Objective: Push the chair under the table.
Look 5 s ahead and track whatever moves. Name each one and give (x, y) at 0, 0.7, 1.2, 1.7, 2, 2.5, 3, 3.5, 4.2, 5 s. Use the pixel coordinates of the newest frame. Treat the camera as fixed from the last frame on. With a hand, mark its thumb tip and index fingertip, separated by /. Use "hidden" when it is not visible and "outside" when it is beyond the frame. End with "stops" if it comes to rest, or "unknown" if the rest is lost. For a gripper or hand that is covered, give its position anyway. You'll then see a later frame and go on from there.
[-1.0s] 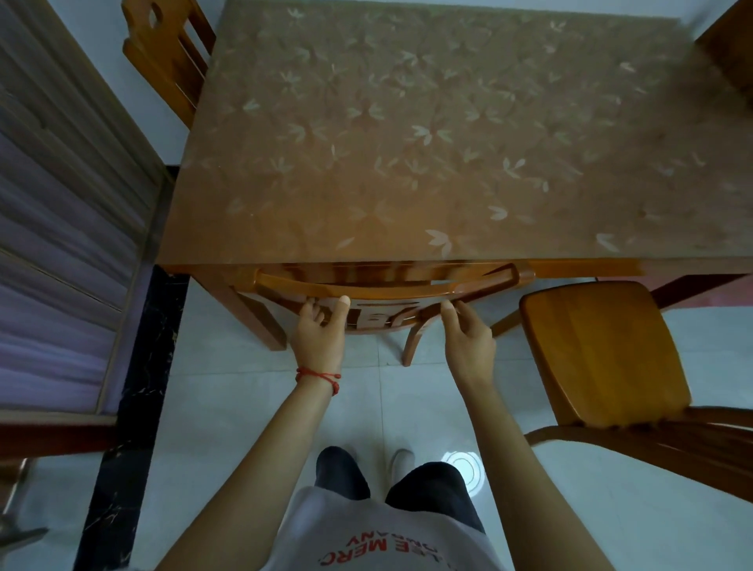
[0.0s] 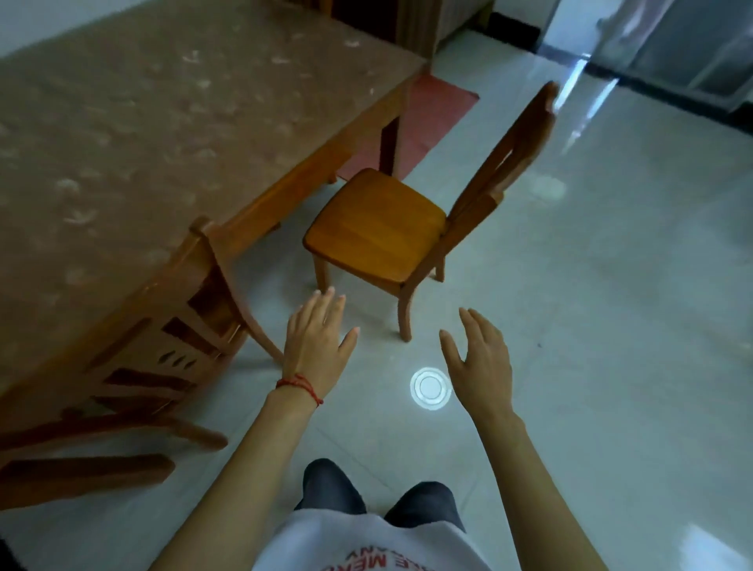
wooden dining chair: (424, 230) (424, 230) (424, 230) (424, 230) (424, 230) (424, 230) (424, 230) (424, 230) (423, 222) (403, 215)
left hand: (354, 326)/(339, 294) (591, 354)/(573, 324) (653, 253)/(624, 239) (681, 213)/(668, 193) (695, 179)/(675, 164) (642, 143)/(621, 130) (603, 137)/(574, 131) (580, 164)/(556, 164) (528, 151)/(519, 172) (487, 143)/(489, 159)
right hand: (441, 332)/(462, 310) (696, 420)/(703, 414) (733, 309)/(746, 308) outside outside (700, 136)/(691, 138) (633, 117)/(614, 122) (597, 133)/(573, 124) (551, 109)/(554, 129) (514, 111)/(528, 124)

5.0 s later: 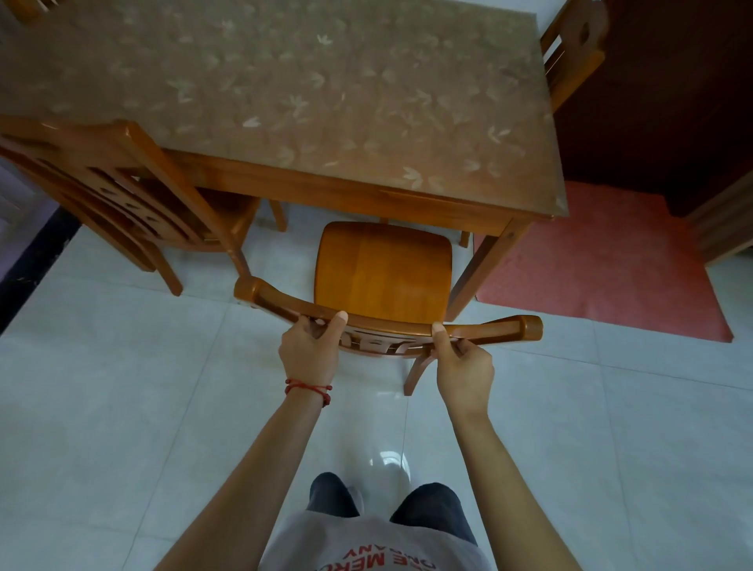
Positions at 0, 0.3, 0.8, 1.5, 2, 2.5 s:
wooden dining chair: (382, 308) (384, 296) (386, 268) (385, 248) (384, 245) (396, 246)
left hand: (340, 306)/(335, 324) (342, 272)/(338, 291) (357, 215)/(353, 231) (353, 163)/(344, 184) (346, 160)/(341, 175) (360, 167)/(353, 185)
right hand: (438, 322)/(434, 354) (436, 289)/(436, 320) (441, 229)/(443, 256) (425, 182)/(420, 203) (421, 178)/(414, 199) (437, 180)/(429, 206)

